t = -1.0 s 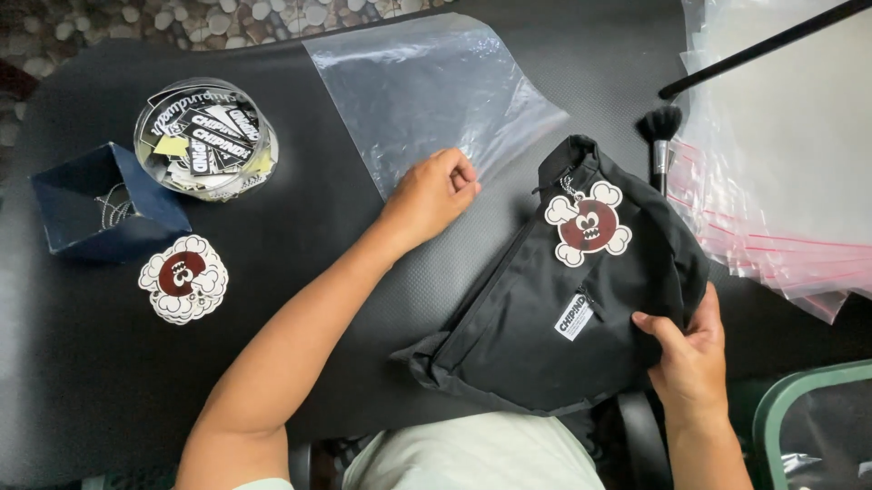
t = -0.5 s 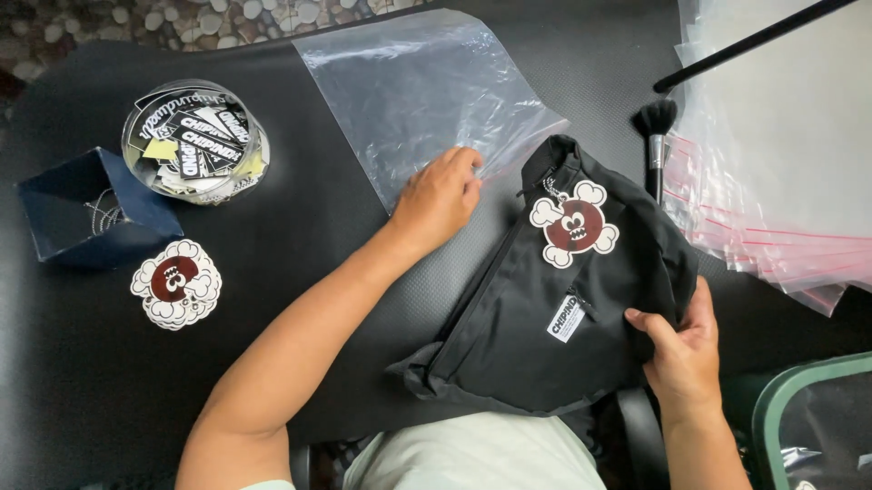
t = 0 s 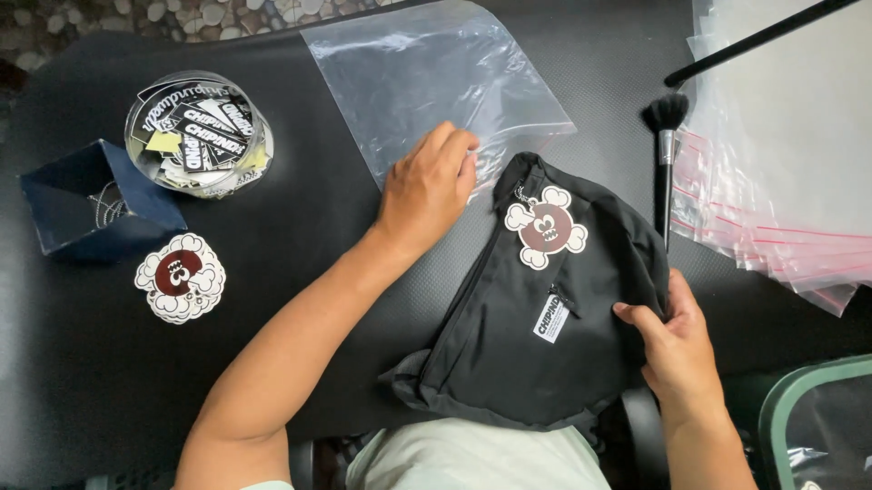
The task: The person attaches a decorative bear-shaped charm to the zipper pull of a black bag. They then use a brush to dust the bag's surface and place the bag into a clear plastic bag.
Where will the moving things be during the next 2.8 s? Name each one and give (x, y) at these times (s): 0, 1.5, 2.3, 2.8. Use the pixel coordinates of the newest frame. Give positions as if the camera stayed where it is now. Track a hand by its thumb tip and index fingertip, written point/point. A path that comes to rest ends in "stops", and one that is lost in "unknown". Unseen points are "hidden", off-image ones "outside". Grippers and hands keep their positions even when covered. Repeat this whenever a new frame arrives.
black fabric bag with charm: (548, 297) (466, 254) (461, 222) (469, 263)
clear plastic zip bag: (429, 87) (452, 111) (444, 116) (454, 157)
left hand: (469, 161)/(469, 155) (456, 216)/(454, 226) (412, 235)/(413, 234) (390, 291)/(387, 289)
right hand: (619, 310)/(632, 279) (540, 322)/(564, 272) (563, 220)/(581, 185) (512, 350)/(526, 312)

